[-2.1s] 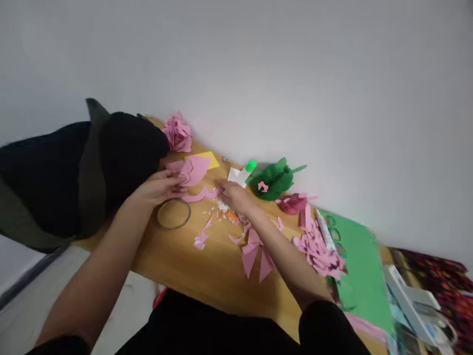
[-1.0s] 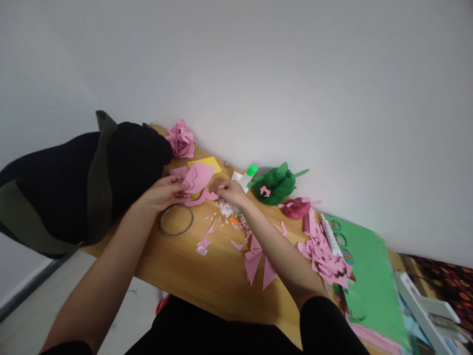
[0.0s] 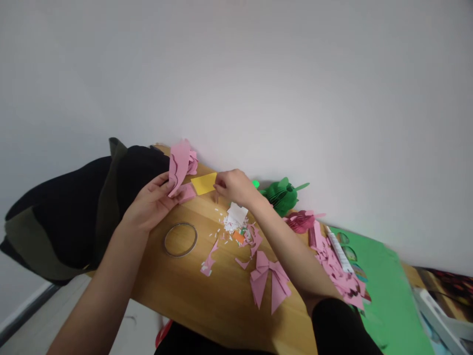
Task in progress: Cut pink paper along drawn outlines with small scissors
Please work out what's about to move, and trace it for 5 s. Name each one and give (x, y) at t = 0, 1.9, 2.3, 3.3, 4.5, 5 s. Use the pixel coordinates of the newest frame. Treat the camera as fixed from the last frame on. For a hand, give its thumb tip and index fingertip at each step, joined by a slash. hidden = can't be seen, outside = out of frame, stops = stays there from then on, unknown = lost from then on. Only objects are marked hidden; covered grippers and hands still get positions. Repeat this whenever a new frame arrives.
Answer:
folded pink paper with wavy outline: (179, 165) hidden (188, 199) (231, 222) (204, 178) (205, 177)
pink paper square with drawn pattern: (186, 192) (212, 185) (209, 187) (209, 184) hidden hidden
yellow paper piece: (204, 183) (241, 183) stops
left hand: (181, 182)/(173, 179) (192, 200)/(189, 196) (191, 204)/(185, 200) (206, 195)/(201, 183) (195, 188)/(196, 177) (198, 191)/(197, 188)
right hand: (219, 186)/(216, 191) (211, 181)/(213, 181) (213, 184)/(213, 187) (238, 217)/(240, 221) (205, 171)/(208, 170) (213, 180)/(214, 179)

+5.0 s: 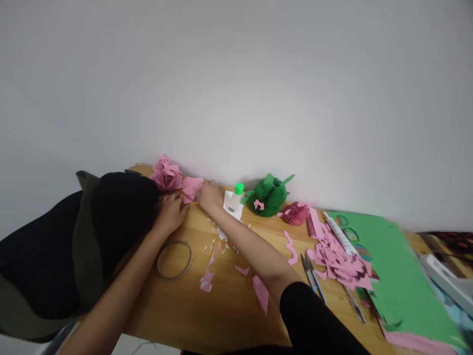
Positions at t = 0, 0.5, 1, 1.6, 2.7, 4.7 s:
glue bottle with green cap: (236, 197) (236, 197) (236, 197) (236, 196) (218, 174) (192, 167)
white paper scraps: (233, 206) (233, 206) (233, 206) (233, 206) (233, 206) (242, 229)
left hand: (187, 205)/(187, 202) (186, 201)/(187, 193) (193, 202)/(197, 196) (238, 205)/(233, 199) (221, 181)/(216, 179) (193, 171)/(187, 157)
right hand: (200, 191)/(201, 189) (212, 189)/(210, 187) (208, 220)/(204, 220) (244, 241)/(236, 236) (250, 246)/(246, 248) (257, 218)/(254, 215)

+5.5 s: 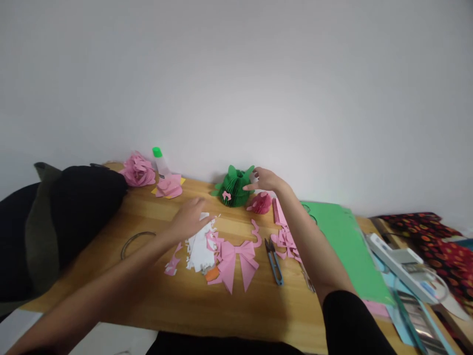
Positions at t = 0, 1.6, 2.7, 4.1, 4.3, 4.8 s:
green honeycomb paper bunny: (236, 186) hidden (200, 179) stops
small pink honeycomb paper bunny: (261, 202) (262, 202) (236, 191) stops
right hand: (243, 189)/(249, 173) (264, 202)/(259, 184) (246, 201)/(243, 182) (250, 256)/(249, 242) (243, 257)/(245, 242) (245, 253)/(239, 242)

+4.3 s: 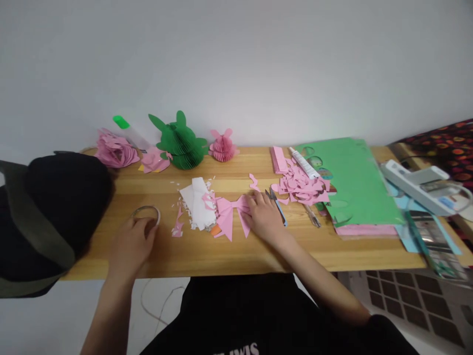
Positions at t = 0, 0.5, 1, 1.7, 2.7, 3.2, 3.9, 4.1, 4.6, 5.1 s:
wavy pink paper strip: (253, 182) (253, 182) (253, 182) (253, 182) (253, 182) (253, 182) (253, 182) (253, 182) (251, 187) (243, 179)
pink paper bow: (234, 213) (236, 214) (267, 177) (162, 211) (145, 181) stops
white paper scraps: (199, 203) (199, 203) (199, 203) (199, 203) (195, 203) (197, 203) (214, 206) (215, 208) (211, 211) (211, 211)
narrow pink paper offcut: (178, 225) (178, 225) (178, 225) (178, 225) (178, 225) (189, 223) (202, 227) stops
left hand: (153, 224)/(151, 223) (158, 220)/(162, 216) (175, 209)/(173, 208) (118, 193)/(164, 193) (150, 226)/(155, 224) (183, 217)/(190, 207) (196, 217)/(205, 205) (195, 220)/(205, 203) (175, 206)/(183, 200) (164, 191)/(167, 188)
right hand: (244, 211)/(244, 198) (244, 207)/(237, 199) (262, 183)/(242, 191) (171, 191)/(169, 190) (219, 202)/(215, 200) (213, 224)/(209, 208) (272, 210)/(272, 204) (276, 215)/(276, 204) (256, 190)/(256, 192) (247, 183)/(252, 189)

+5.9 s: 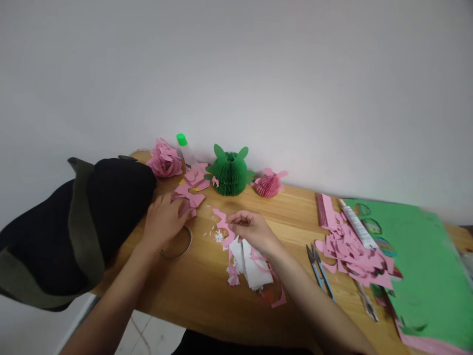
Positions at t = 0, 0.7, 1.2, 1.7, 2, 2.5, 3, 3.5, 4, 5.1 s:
folded pink paper with wavy outline: (197, 175) (198, 174) (196, 171) (175, 155) (171, 153) (170, 152) (175, 155) stops
wavy pink paper strip: (222, 225) (229, 217) (226, 221) (207, 212) (193, 193) hidden hidden hidden hidden hidden
left hand: (189, 206)/(185, 201) (204, 180)/(191, 176) (202, 175)/(192, 176) (187, 161)/(172, 167) (180, 156)/(166, 162) (175, 157)/(163, 156) (180, 158)/(169, 160) stops
right hand: (228, 228)/(228, 224) (235, 225)/(236, 215) (232, 228)/(233, 218) (214, 217)/(208, 213) (199, 192)/(192, 186) unknown

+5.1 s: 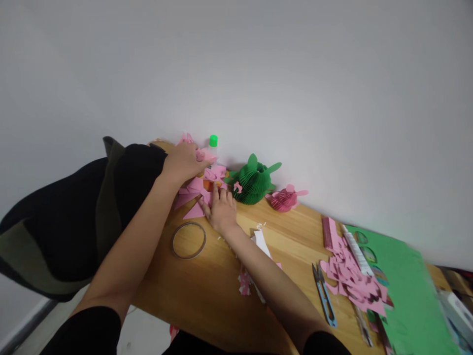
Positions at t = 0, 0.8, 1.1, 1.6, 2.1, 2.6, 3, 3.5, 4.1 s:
folded pink paper with wavy outline: (206, 155) (207, 161) (206, 162) (206, 160) (205, 160) (207, 167) (216, 176) (220, 176) (218, 179)
pink paper bow: (194, 197) (194, 197) (194, 197) (194, 197) (194, 197) (194, 197) (195, 209) stops
left hand: (210, 162)/(199, 160) (215, 166)/(201, 162) (213, 168)/(200, 165) (213, 166)/(199, 162) (212, 166)/(199, 159) (211, 171)/(201, 164) (215, 179)/(205, 172) (219, 180)/(209, 175) (200, 201)/(194, 199)
right hand: (200, 198)/(214, 184) (201, 209)/(215, 194) (203, 204)/(217, 192) (203, 198)/(217, 188) (204, 200)/(217, 188) (201, 212)/(211, 198) (200, 226)/(207, 207) (199, 238)/(202, 215) (213, 227)/(214, 216)

